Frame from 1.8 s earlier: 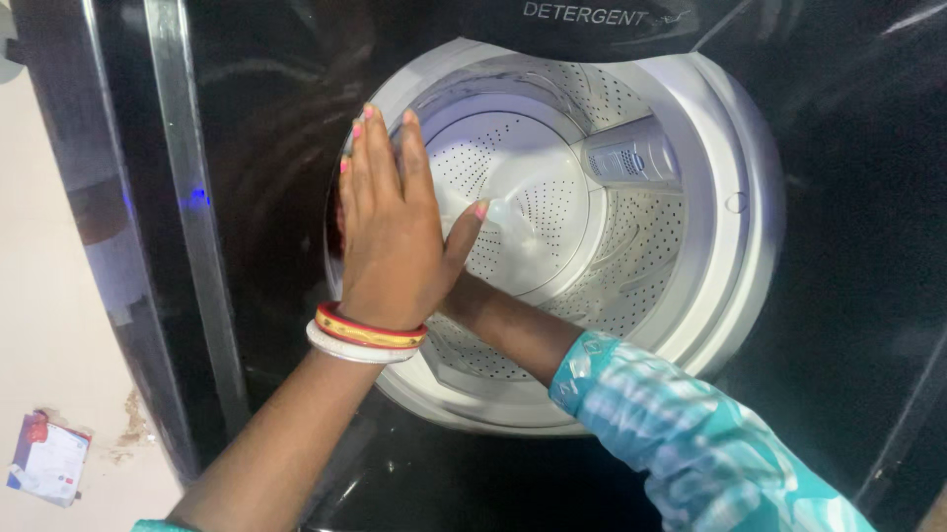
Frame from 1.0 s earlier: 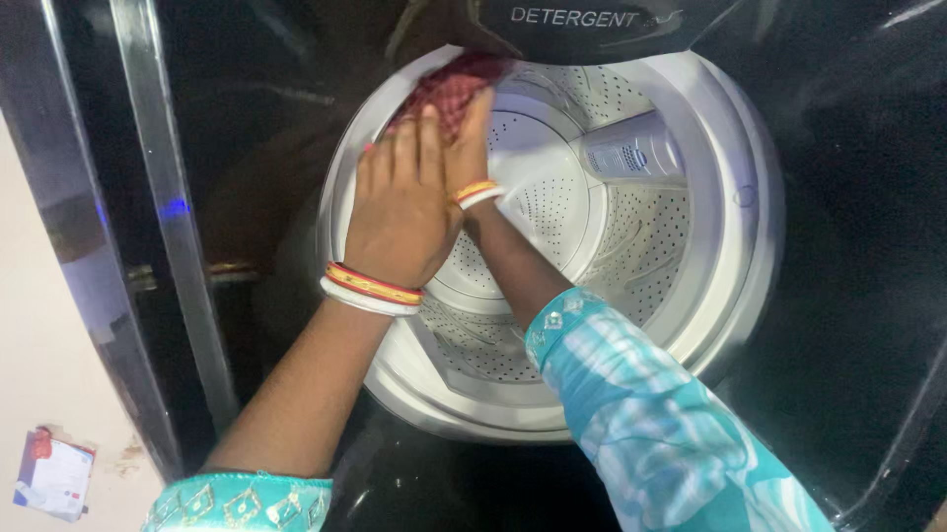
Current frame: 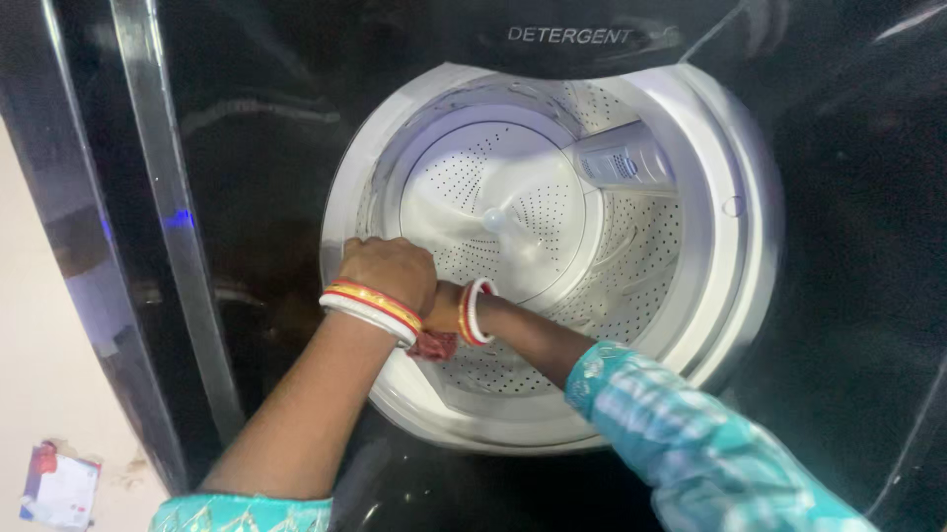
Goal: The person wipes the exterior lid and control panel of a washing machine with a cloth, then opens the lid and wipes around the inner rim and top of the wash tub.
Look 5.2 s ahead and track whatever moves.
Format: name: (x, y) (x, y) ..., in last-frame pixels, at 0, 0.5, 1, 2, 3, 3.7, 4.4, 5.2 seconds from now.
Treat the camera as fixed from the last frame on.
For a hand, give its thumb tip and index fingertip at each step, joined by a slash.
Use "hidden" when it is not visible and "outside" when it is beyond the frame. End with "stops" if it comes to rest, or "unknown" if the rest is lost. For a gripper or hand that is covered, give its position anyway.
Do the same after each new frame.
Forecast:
red checked cloth: (432, 344) (425, 152) (537, 389) (435, 250) (465, 386) (568, 443) (694, 304) (665, 363)
left hand: (420, 283)/(404, 264) (424, 221)/(407, 163) (425, 274)/(429, 252) (454, 209)/(434, 166) (465, 219)/(459, 185) (525, 267)/(490, 241) (576, 332)/(555, 318) (654, 318)/(655, 301)
right hand: (405, 322)/(403, 319) (381, 293)/(369, 262) (532, 385)/(506, 391) (441, 247)/(417, 207) (497, 383)/(464, 396) (531, 411)/(530, 403) (696, 371)/(689, 344) (719, 387)/(703, 359)

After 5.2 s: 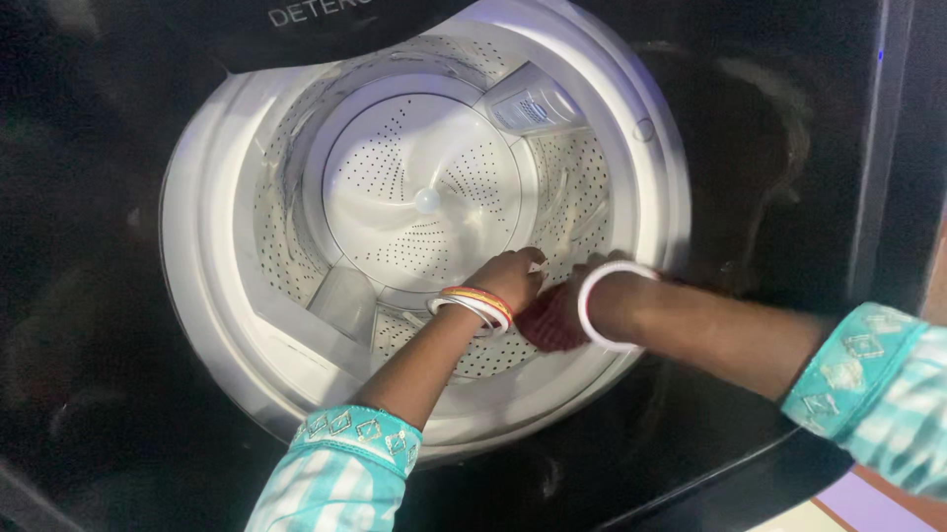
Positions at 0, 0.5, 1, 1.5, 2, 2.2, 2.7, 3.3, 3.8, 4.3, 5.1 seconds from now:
red checked cloth: (553, 318) (565, 289) (559, 75) (491, 394) (497, 228) (485, 209) (475, 22) (192, 269) (425, 119) (281, 94) (452, 293)
left hand: (541, 272)/(540, 253) (525, 263)/(516, 227) (548, 230)/(519, 176) (492, 298)/(500, 288) (458, 173)/(442, 154) (483, 160)/(482, 130) (395, 82)/(393, 57) (221, 250)/(272, 244) (413, 194)/(435, 199) (327, 203)/(326, 206) (324, 196)/(326, 192)
right hand: (605, 322)/(589, 298) (623, 237)/(591, 186) (571, 146)/(562, 121) (499, 399)/(459, 397) (524, 249)/(491, 183) (480, 229)/(493, 150) (451, 39)/outside (222, 274)/(171, 267) (448, 150)/(417, 78) (306, 113)/(279, 52) (452, 269)/(404, 291)

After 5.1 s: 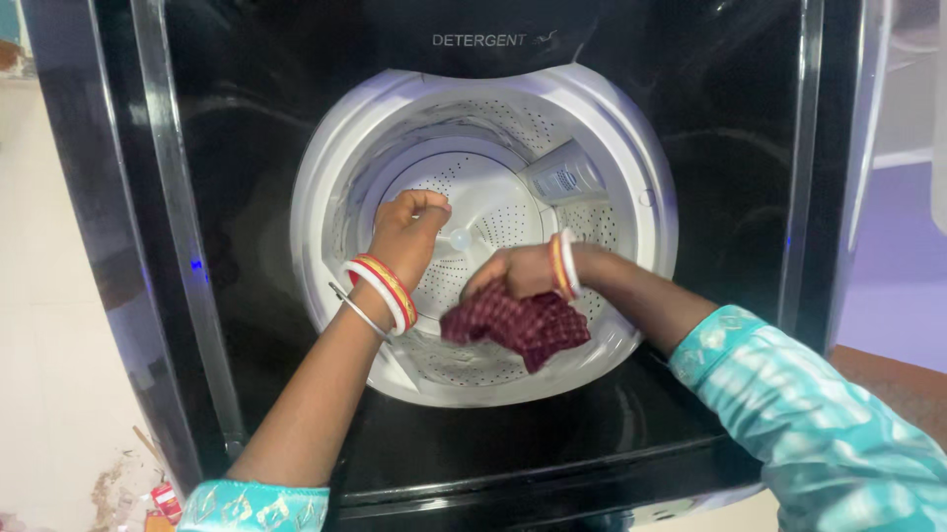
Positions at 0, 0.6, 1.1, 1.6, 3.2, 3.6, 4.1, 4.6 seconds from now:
red checked cloth: (518, 324) (502, 213) (483, 192) (517, 206) (524, 364) (498, 387) (474, 406) (524, 395)
left hand: (442, 211)/(439, 207) (466, 175)/(445, 188) (462, 171)/(475, 156) (480, 205)/(471, 179) (499, 292)/(524, 321) (523, 363)/(527, 361) (458, 379)/(469, 363) (463, 357)/(475, 350)
right hand: (525, 302)/(474, 310) (523, 206)/(505, 169) (508, 189)/(492, 185) (556, 203)/(524, 190) (516, 405)/(493, 386) (563, 397)/(519, 396) (503, 428)/(509, 399) (515, 410)/(492, 378)

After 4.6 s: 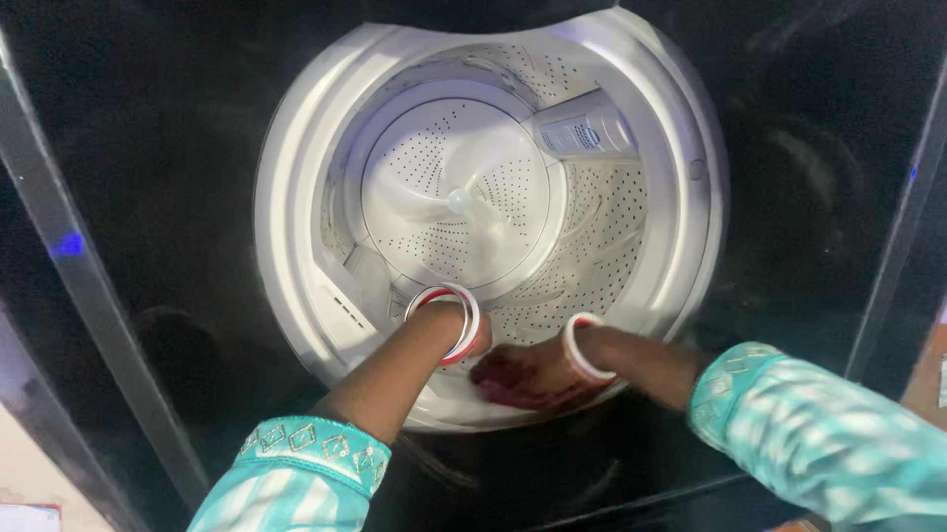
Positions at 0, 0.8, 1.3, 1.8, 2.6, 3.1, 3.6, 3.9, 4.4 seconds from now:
red checked cloth: (525, 381) (643, 298) (672, 251) (653, 132) (618, 48) (599, 330) (373, 210) (611, 98) (307, 145)
left hand: (461, 343)/(473, 333) (533, 321)/(545, 300) (533, 319)/(541, 300) (531, 322)/(537, 301) (551, 199)/(535, 175) (552, 243)/(542, 230) (482, 163)/(480, 138) (503, 154)/(486, 113) (415, 225)/(391, 200)
right hand: (516, 399)/(492, 364) (614, 364)/(586, 338) (649, 326)/(626, 301) (603, 195)/(599, 164) (583, 141)/(586, 119) (559, 378)/(550, 375) (419, 251)/(411, 230) (598, 109)/(641, 81) (339, 171)/(303, 130)

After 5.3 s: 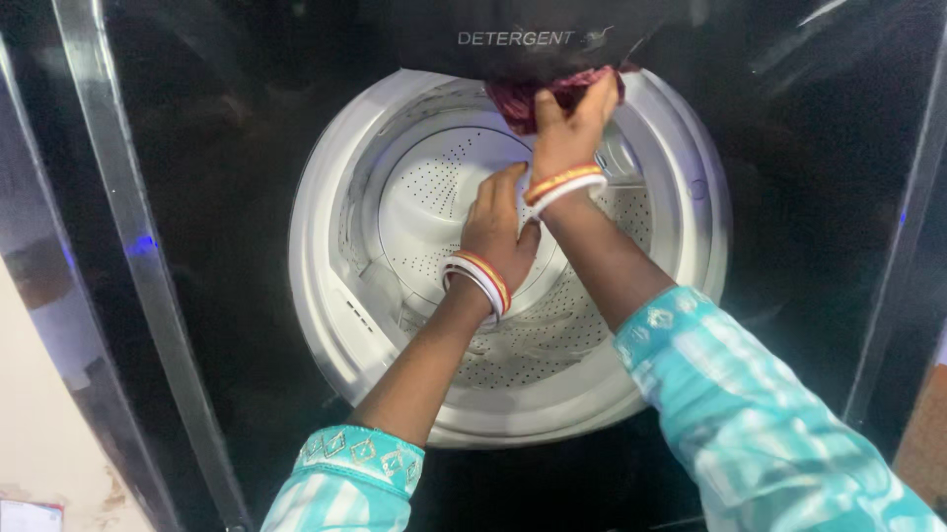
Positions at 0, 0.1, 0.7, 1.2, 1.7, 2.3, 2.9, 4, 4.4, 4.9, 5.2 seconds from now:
red checked cloth: (545, 98) (451, 89) (345, 311) (490, 386) (469, 411) (501, 421) (668, 310) (452, 100) (396, 88) (546, 337) (679, 266)
left hand: (533, 235)/(529, 178) (490, 203)/(458, 154) (450, 388)/(455, 372) (482, 348)/(477, 346) (410, 351)/(410, 313) (491, 367)/(490, 357) (585, 329)/(580, 303) (477, 179)/(460, 120) (465, 154)/(412, 88) (540, 290)/(512, 242) (655, 292)/(620, 212)
right hand: (544, 97)/(599, 63) (475, 88)/(482, 64) (377, 352)/(339, 344) (486, 343)/(453, 337) (447, 404)/(460, 402) (521, 377)/(515, 352) (677, 297)/(663, 259) (465, 113)/(482, 89) (411, 174)/(424, 136) (528, 341)/(488, 341) (680, 261)/(616, 232)

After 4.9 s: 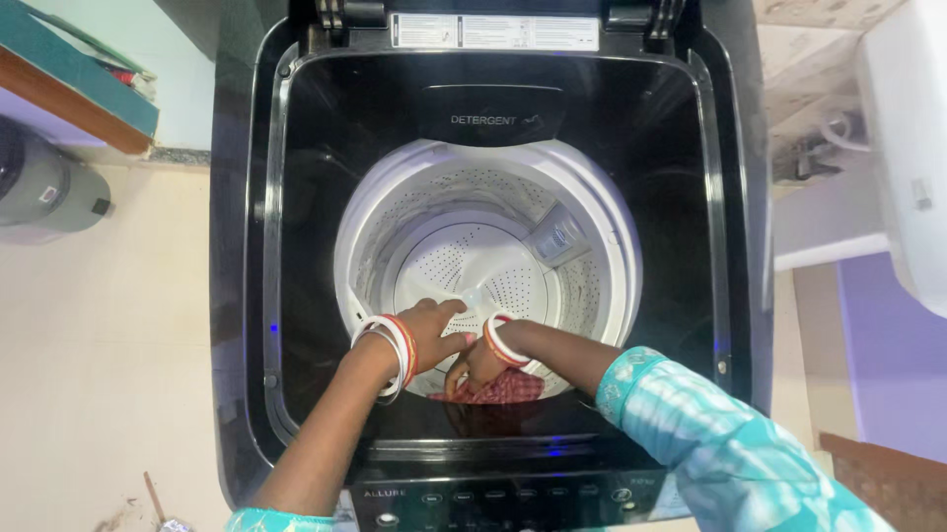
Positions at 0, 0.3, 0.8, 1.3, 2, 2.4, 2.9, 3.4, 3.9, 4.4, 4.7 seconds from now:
red checked cloth: (496, 389) (568, 320) (346, 383) (526, 424) (379, 429) (738, 404) (702, 388) (757, 289) (794, 320) (770, 342) (701, 427)
left hand: (470, 338)/(458, 300) (532, 335)/(518, 277) (403, 495)/(409, 404) outside/(449, 495) outside/(346, 459) outside/(624, 465) (704, 515)/(697, 444) (812, 443)/(793, 348) (758, 471)/(721, 372) (672, 511)/(634, 418) outside/(557, 444)
right hand: (477, 390)/(446, 390) (575, 318)/(529, 293) (388, 474)/(372, 436) (493, 475)/(506, 442) (374, 509)/(363, 483) (685, 449)/(704, 424) (677, 444)/(684, 418) (741, 334)/(748, 308) (764, 360)/(776, 350) (753, 395)/(753, 363) (632, 470)/(655, 424)

